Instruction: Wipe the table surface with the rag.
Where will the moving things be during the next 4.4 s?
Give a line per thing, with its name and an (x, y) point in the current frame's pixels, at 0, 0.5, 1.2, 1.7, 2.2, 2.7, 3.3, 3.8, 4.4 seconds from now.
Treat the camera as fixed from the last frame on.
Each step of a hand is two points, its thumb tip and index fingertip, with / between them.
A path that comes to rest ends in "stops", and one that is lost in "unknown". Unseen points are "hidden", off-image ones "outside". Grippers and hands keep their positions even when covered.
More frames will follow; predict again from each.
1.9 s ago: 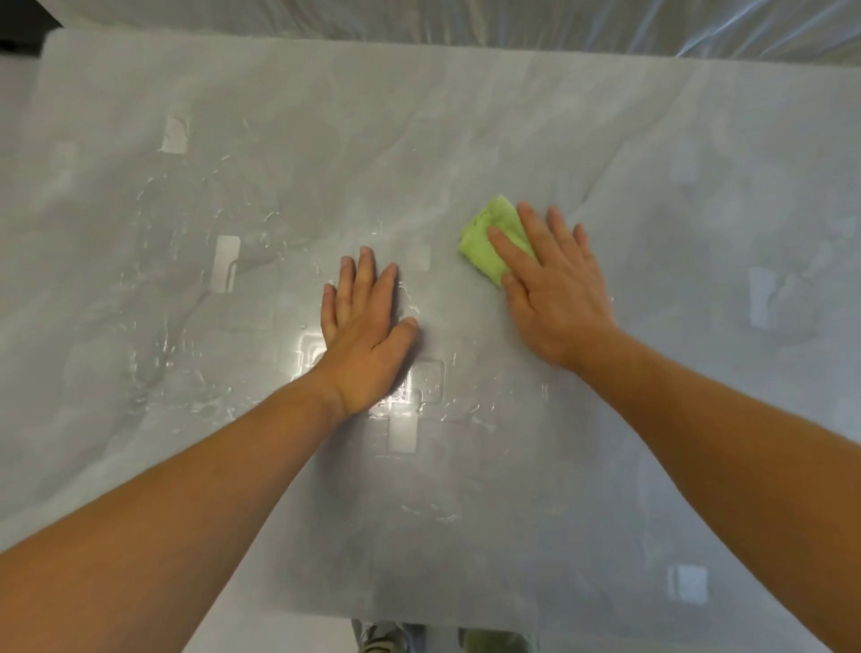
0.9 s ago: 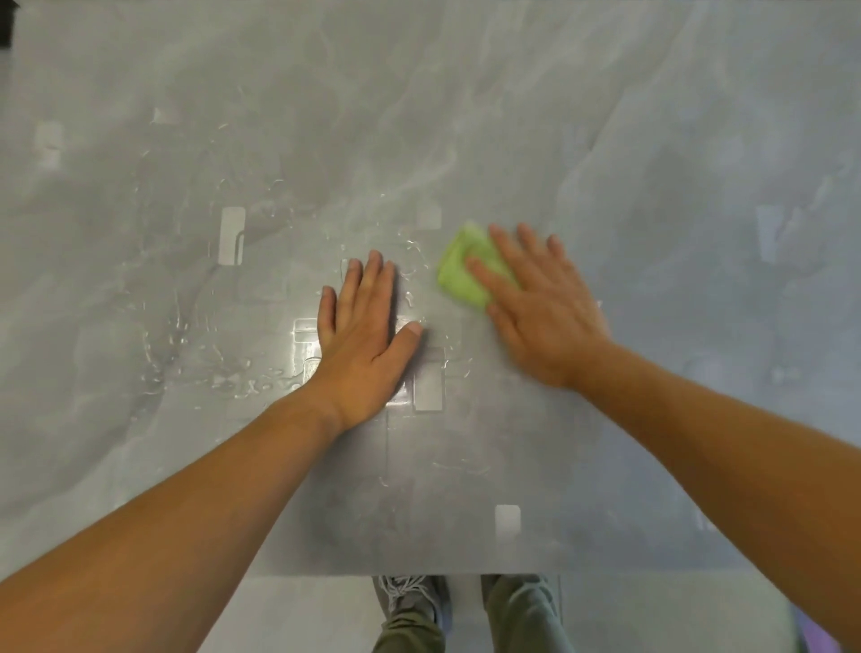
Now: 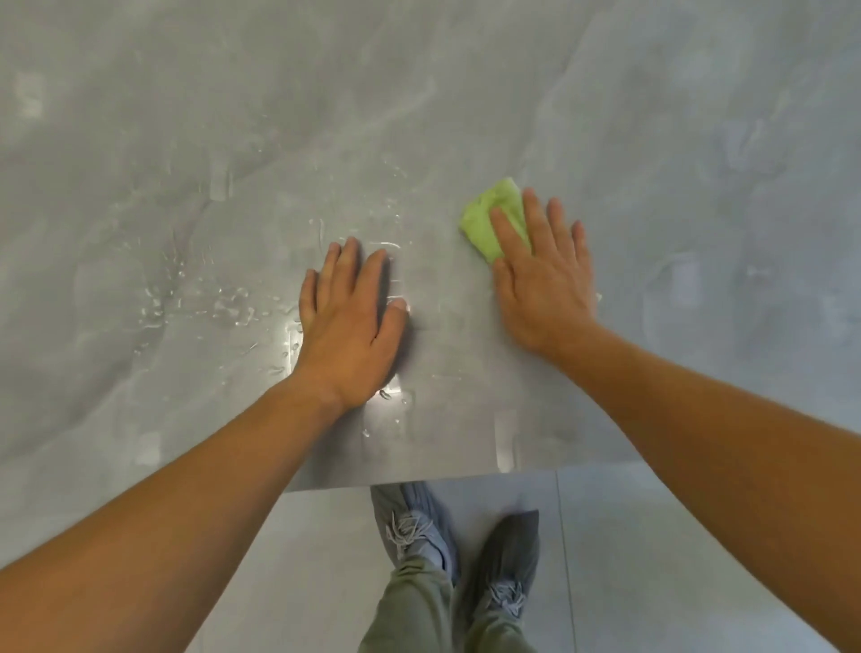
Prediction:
green cleaning rag: (499, 224) (541, 255) (372, 414) (333, 399) (380, 297) (408, 183) (427, 54) (423, 11) outside
left hand: (393, 298)/(381, 251) (392, 344)/(384, 308) (321, 336)/(323, 300) (299, 315)/(315, 297) (310, 333)/(299, 273) (306, 200)/(288, 154) (332, 132)/(304, 81) (316, 66)/(280, 19) (317, 70)/(278, 19)
right hand: (502, 265)/(500, 214) (546, 291)/(543, 243) (390, 454)/(375, 400) (348, 444)/(329, 390) (394, 330)/(380, 283) (425, 217)/(411, 170) (430, 102)/(427, 47) (429, 57)/(426, 6) outside

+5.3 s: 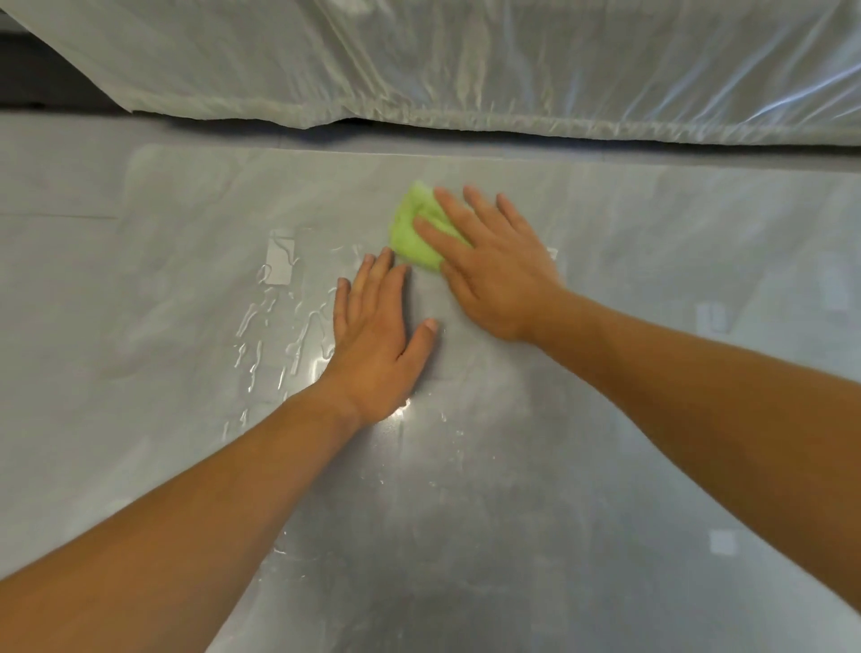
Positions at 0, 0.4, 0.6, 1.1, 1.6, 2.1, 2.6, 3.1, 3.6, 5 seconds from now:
green cleaning rag: (429, 228) (453, 312) (522, 223) (511, 332) (455, 487) (415, 541) (445, 548) (426, 565) (497, 598) (367, 518)
left hand: (436, 317)/(405, 260) (409, 364)/(384, 300) (407, 372)/(385, 304) (395, 451)/(374, 384) (384, 461)/(374, 394) (341, 559)/(340, 478) (348, 563)/(341, 480) outside/(288, 574) outside/(287, 571) (214, 543)/(211, 475)
right hand: (451, 266)/(426, 224) (475, 348)/(451, 299) (523, 264)/(520, 212) (517, 385)/(513, 323) (474, 534)/(458, 469) (434, 592)/(415, 531) (460, 601)/(457, 534) (422, 622)/(436, 554) (497, 650)/(507, 577) (362, 563)/(376, 502)

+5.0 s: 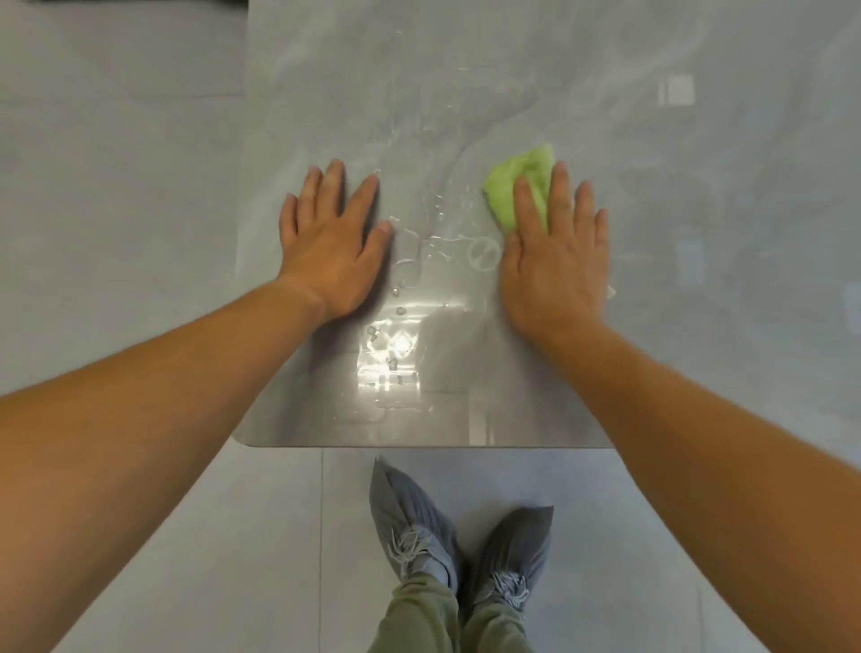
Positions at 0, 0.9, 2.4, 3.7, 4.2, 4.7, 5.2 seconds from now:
green cleaning rag: (522, 191) (597, 57) (508, 69) outside outside outside outside
left hand: (382, 222)/(368, 177) (391, 145)/(382, 121) outside outside outside outside (326, 6)/(299, 3)
right hand: (517, 236)/(527, 180) (584, 100)/(600, 57) (539, 99)/(508, 57) outside outside outside outside

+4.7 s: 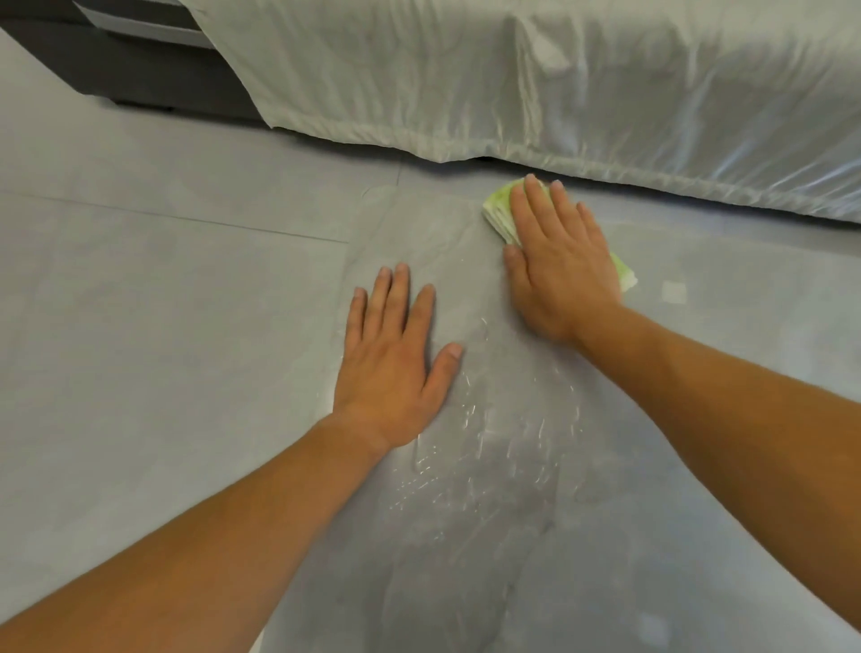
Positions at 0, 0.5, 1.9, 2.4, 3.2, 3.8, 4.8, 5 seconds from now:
green cleaning rag: (527, 222) (402, 253) (542, 344) (378, 289) (558, 298) (542, 488) (568, 556) (526, 612)
left hand: (452, 338)/(423, 283) (424, 377)/(390, 327) (440, 437)/(404, 375) (441, 445)/(401, 389) (440, 442)/(410, 376) (421, 550)/(400, 478) (403, 643)/(402, 558) (402, 652)/(401, 567)
right hand: (513, 246)/(520, 191) (406, 291)/(380, 247) (536, 382)/(522, 329) (391, 315)/(358, 282) (555, 333)/(545, 285) (540, 537)/(526, 469) (547, 596)/(554, 530) outside/(505, 589)

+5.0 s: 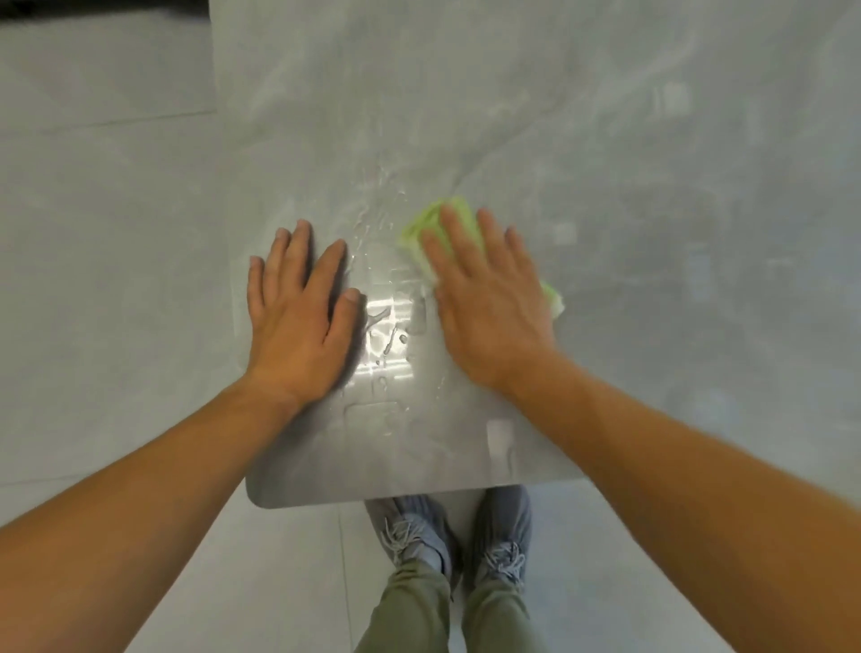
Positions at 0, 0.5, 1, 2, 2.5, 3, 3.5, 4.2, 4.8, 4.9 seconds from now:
green cleaning rag: (451, 242) (474, 204) (494, 247) (413, 303) (380, 291) (386, 252) (402, 143) (376, 104) (304, 28) (297, 91)
left hand: (346, 287)/(336, 243) (342, 287)/(334, 245) (342, 314)/(337, 273) (320, 306)/(332, 271) (303, 301)/(297, 246) (321, 304)/(296, 243) (330, 247)/(289, 178) (339, 223)/(283, 150) (335, 223)/(283, 151) (332, 225)/(285, 153)
right hand: (440, 288)/(429, 231) (468, 241)/(460, 186) (496, 287)/(477, 239) (406, 341)/(402, 284) (381, 332)/(367, 278) (390, 294)/(374, 243) (402, 175)/(392, 122) (392, 149)/(367, 108) (310, 64)/(286, 24) (318, 129)/(283, 93)

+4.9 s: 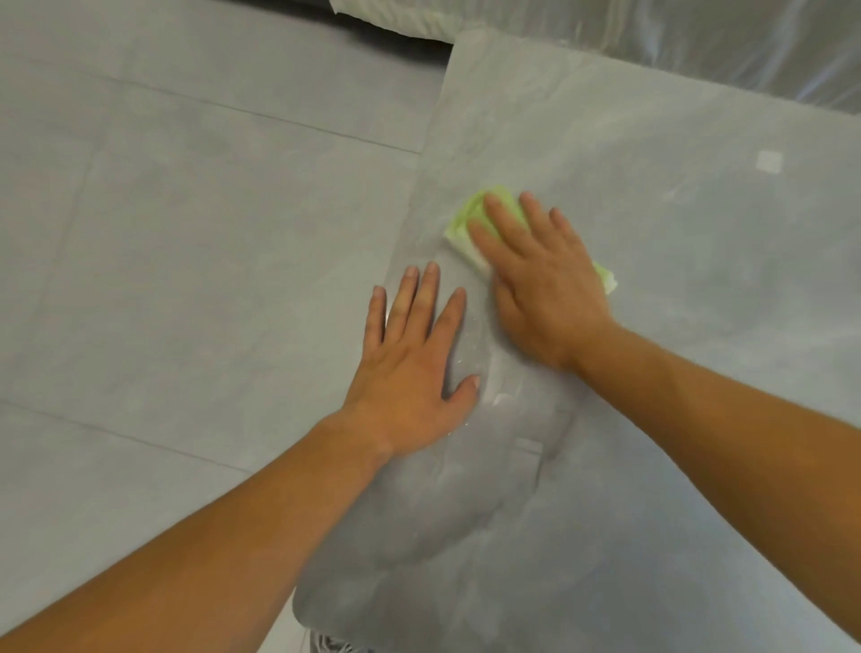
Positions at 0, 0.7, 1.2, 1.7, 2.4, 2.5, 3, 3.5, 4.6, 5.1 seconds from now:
green cleaning rag: (492, 232) (431, 226) (445, 329) (442, 387) (394, 392) (402, 442) (514, 470) (518, 533) (527, 601) (362, 605)
left hand: (478, 371)/(458, 283) (439, 445)/(432, 377) (423, 506)/(418, 425) (411, 533)/(408, 453) (396, 599)/(396, 509) (393, 604)/(394, 515) (390, 615)/(393, 521) (392, 616)/(392, 524) (359, 569)/(342, 484) (399, 436)/(399, 375)
right hand: (500, 275)/(476, 224) (432, 263)/(411, 211) (448, 370)/(428, 316) (453, 426)/(426, 376) (404, 430)/(373, 379) (417, 478)/(381, 431) (511, 517)/(504, 451) (501, 584)/(504, 508) (523, 648)/(515, 579) outside/(343, 596)

